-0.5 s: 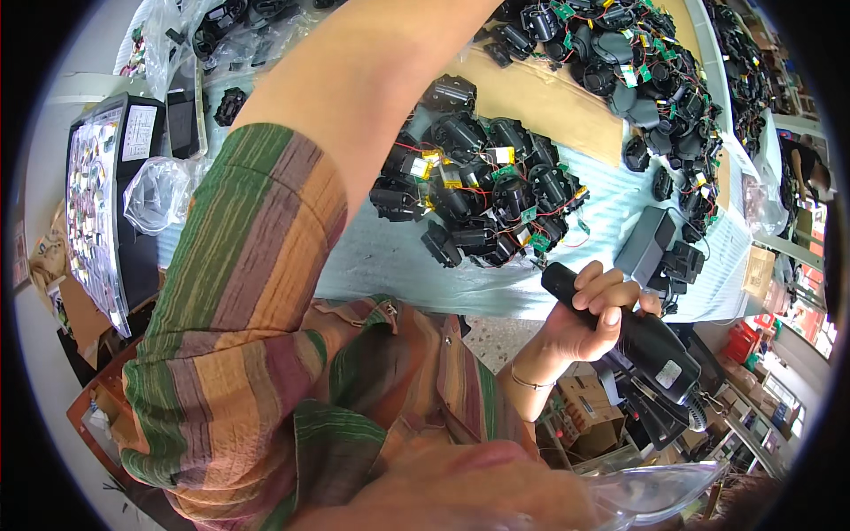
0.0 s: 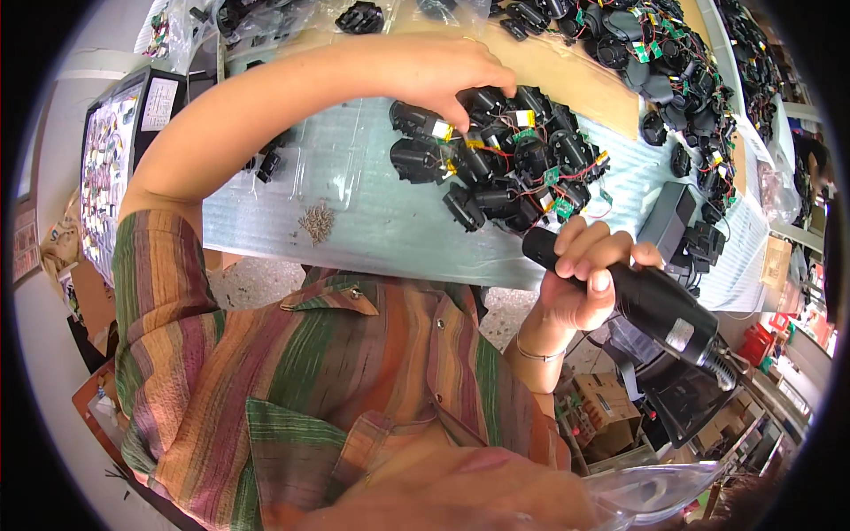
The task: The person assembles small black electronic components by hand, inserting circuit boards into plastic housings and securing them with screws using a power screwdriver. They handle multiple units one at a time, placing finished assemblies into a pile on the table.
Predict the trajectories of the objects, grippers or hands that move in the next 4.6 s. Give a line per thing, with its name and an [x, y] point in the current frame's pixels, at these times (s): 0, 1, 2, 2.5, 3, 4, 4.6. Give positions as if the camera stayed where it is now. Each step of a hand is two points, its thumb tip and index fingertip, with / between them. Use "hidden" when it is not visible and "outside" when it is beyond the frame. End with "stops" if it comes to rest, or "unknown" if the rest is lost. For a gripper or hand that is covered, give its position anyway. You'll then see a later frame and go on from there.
black electric screwdriver: [632, 292] [397, 225] [395, 232] [412, 236] [414, 242] [400, 249] [431, 220]
black plastic housing: [483, 104] hidden [400, 227] [400, 227] [400, 227] [400, 227] [408, 222]
left hand: [456, 128]/[511, 91] [351, 268]/[346, 257] [349, 223]/[342, 216] [351, 220]/[346, 212] [353, 219]/[354, 209] [380, 229]/[379, 220] [402, 248]/[398, 227]
right hand: [603, 281]/[651, 244] [354, 222]/[387, 160] [360, 221]/[400, 160] [378, 222]/[426, 161] [381, 226]/[435, 156] [382, 257]/[414, 164] [392, 224]/[434, 141]

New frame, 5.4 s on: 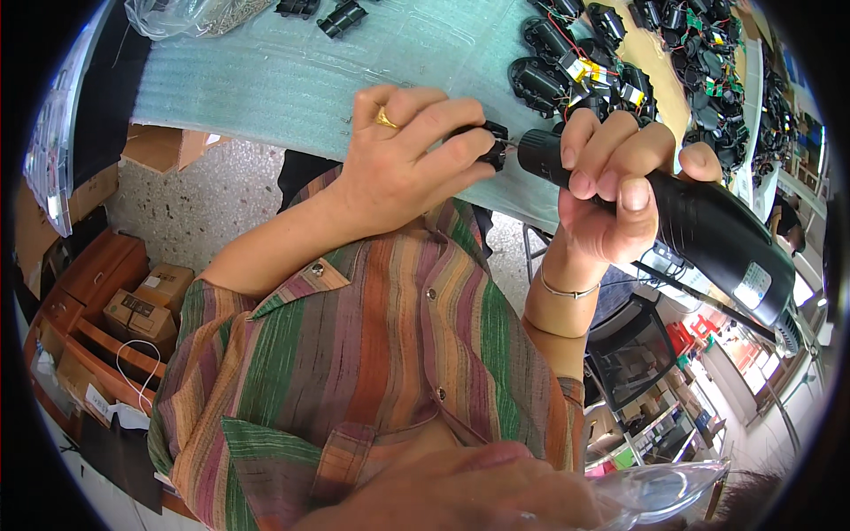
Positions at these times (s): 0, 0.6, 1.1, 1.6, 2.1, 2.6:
black electric screwdriver: [667, 210] [677, 245] [679, 246] [678, 244] [666, 231] [657, 216]
left hand: [474, 170]/[484, 142] [485, 156]/[491, 145] [484, 153]/[491, 142] [483, 151]/[495, 140] [475, 158]/[487, 152] [486, 166]/[494, 140]
right hand: [644, 204]/[708, 147] [668, 241]/[742, 193] [676, 241]/[748, 200] [674, 243]/[749, 203] [634, 229]/[713, 164] [625, 205]/[697, 148]

